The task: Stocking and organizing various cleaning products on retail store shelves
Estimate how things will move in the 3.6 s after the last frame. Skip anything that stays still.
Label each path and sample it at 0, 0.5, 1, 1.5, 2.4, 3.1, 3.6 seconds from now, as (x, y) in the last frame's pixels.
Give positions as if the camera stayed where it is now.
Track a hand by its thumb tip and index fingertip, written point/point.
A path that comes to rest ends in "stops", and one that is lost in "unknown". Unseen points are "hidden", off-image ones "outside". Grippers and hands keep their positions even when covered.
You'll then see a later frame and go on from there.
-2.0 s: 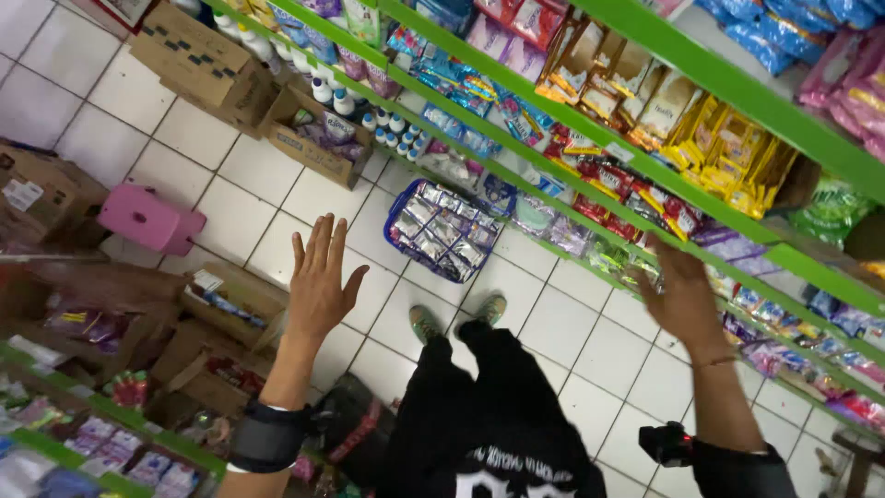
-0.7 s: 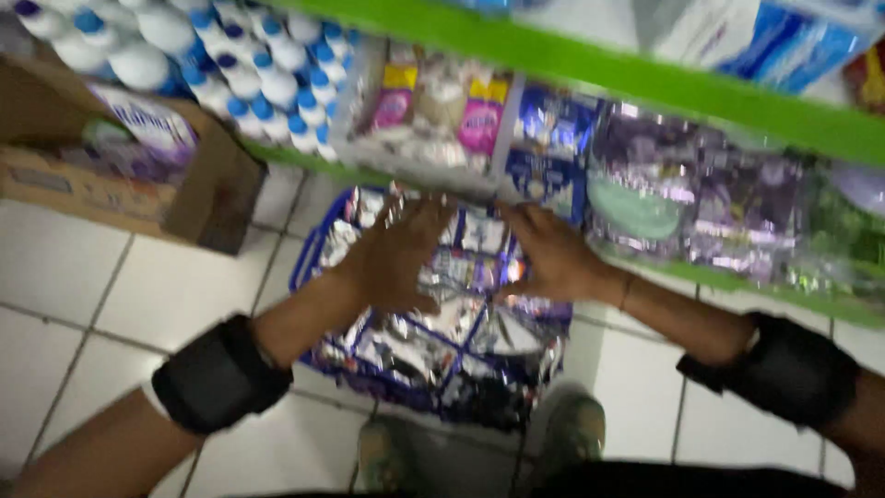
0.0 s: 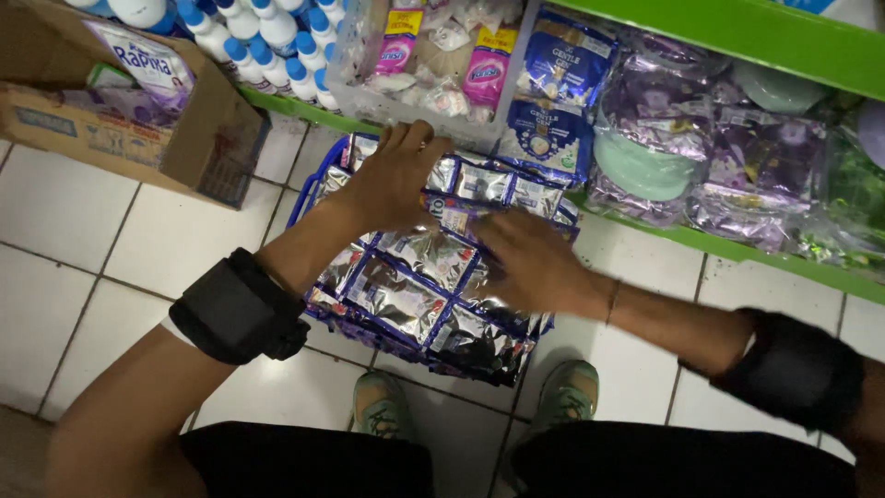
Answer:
silver and purple sachet strip: (440, 293) (447, 295) (467, 239) (449, 245) (425, 213) (469, 209) (481, 246)
left hand: (431, 224)/(447, 146) (454, 243)/(438, 208) (421, 307)/(468, 172) (406, 225)/(457, 181) (418, 226)/(435, 190) (411, 257)/(422, 207) (409, 295)/(437, 213)
right hand: (475, 299)/(469, 224) (476, 275)/(485, 254) (493, 197)/(501, 195) (489, 223)/(469, 175) (475, 259)/(463, 200) (503, 269)/(480, 245) (502, 311)/(479, 283)

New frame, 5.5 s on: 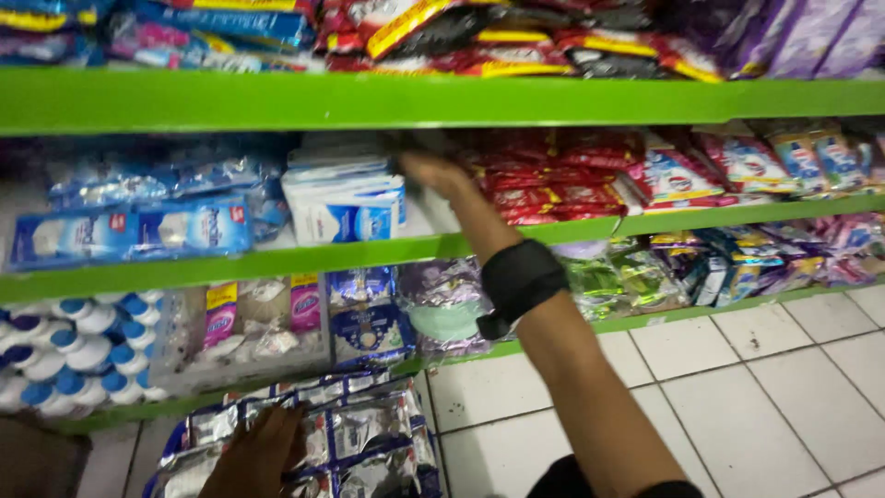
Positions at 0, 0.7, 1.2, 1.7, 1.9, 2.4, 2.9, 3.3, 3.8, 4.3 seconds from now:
silver and purple sachet strip: hidden hidden hidden (322, 452) (319, 452) (317, 458) (339, 447) (328, 461) (341, 463) (351, 461)
right hand: (382, 140)/(388, 125) (398, 136)/(415, 115) (428, 111)/(441, 89) (394, 116)/(399, 95) (381, 126)/(384, 107) (366, 156)/(368, 127) (307, 377)/(280, 327) (362, 442)/(334, 390) (356, 446)/(345, 400) (416, 379)/(409, 354)

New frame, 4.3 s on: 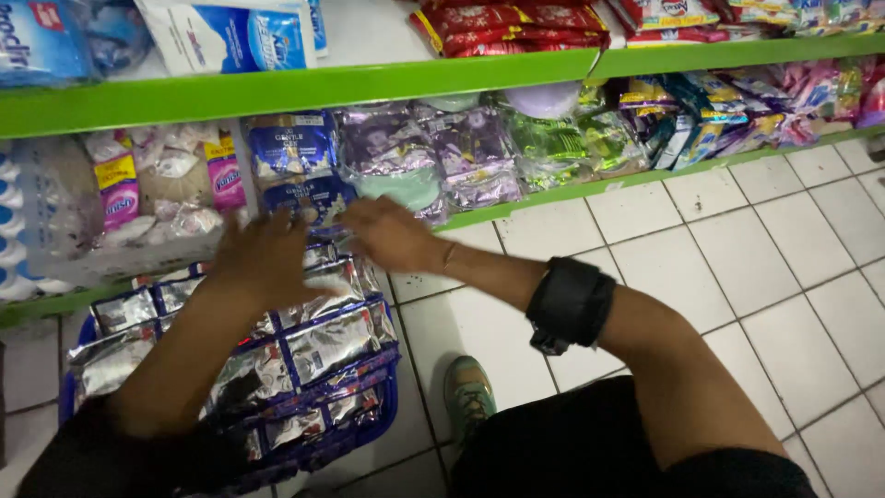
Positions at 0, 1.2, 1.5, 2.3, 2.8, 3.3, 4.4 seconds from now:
lavender plastic bowl: (542, 98) (542, 98) (542, 98) (542, 98) (542, 98) (539, 112) (487, 133)
purple pack with mint green bowl: (394, 173) (410, 165) (423, 172) (409, 183) stops
purple floral wrapped pack: (473, 159) (484, 153) (489, 161) (482, 163) (479, 159) (481, 180) (481, 180)
left hand: (337, 299)/(302, 212) (438, 199)/(433, 148) (420, 205)/(415, 149) (416, 231)/(417, 151) (410, 222)/(416, 153) (412, 222)/(418, 155) (417, 224)/(424, 154)
right hand: (352, 250)/(341, 224) (501, 192)/(477, 131) (489, 189)/(448, 144) (501, 220)/(474, 180) (495, 198)/(460, 163) (536, 128)/(553, 82) (510, 163)/(495, 142)

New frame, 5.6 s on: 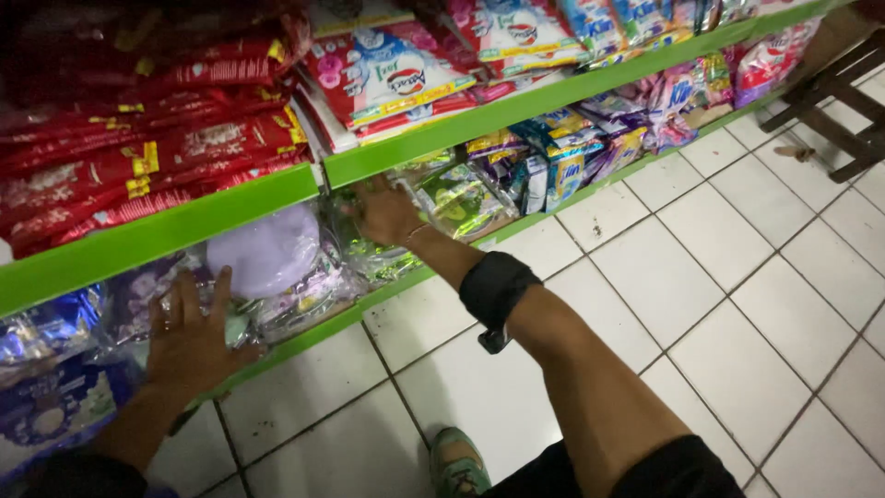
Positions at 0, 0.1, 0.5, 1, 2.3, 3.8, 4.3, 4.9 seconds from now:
stack of red sachets: (145, 159) (145, 159) (145, 159) (145, 159) (130, 140) (127, 125) (129, 124) (155, 75)
left hand: (263, 349)/(220, 270) (267, 346)/(230, 267) (280, 335)/(248, 255) (241, 310)/(229, 294) (172, 218)/(51, 123) (78, 140)/outside (94, 156)/outside (290, 137)/(253, 94)
right hand: (346, 211)/(350, 176) (329, 212)/(337, 190) (264, 247)/(263, 213) (234, 291)/(193, 266) (204, 85)/(185, 65) (210, 80)/(194, 61) (310, 57)/(333, 40) (378, 51)/(391, 38)

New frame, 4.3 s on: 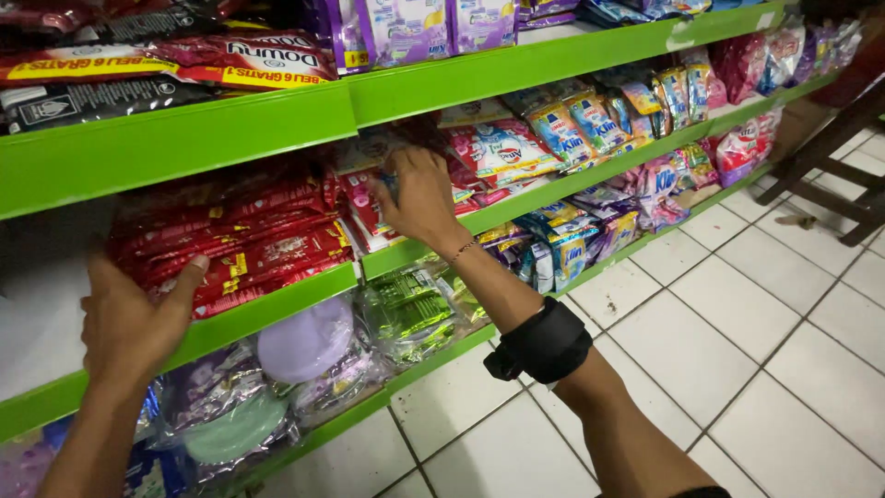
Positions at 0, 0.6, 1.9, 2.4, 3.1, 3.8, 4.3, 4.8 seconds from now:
stack of red sachets: (232, 242) (286, 233) stops
left hand: (205, 268)/(108, 244) (365, 244)/(340, 214) (640, 36)/(623, 20) (758, 1)/outside outside (680, 89)/(685, 37) (725, 32)/outside (742, 6)/outside
right hand: (373, 182)/(390, 168) (425, 173)/(435, 163) outside (734, 15)/outside (729, 6)/outside (658, 80)/(650, 77) (656, 67)/(642, 62) outside

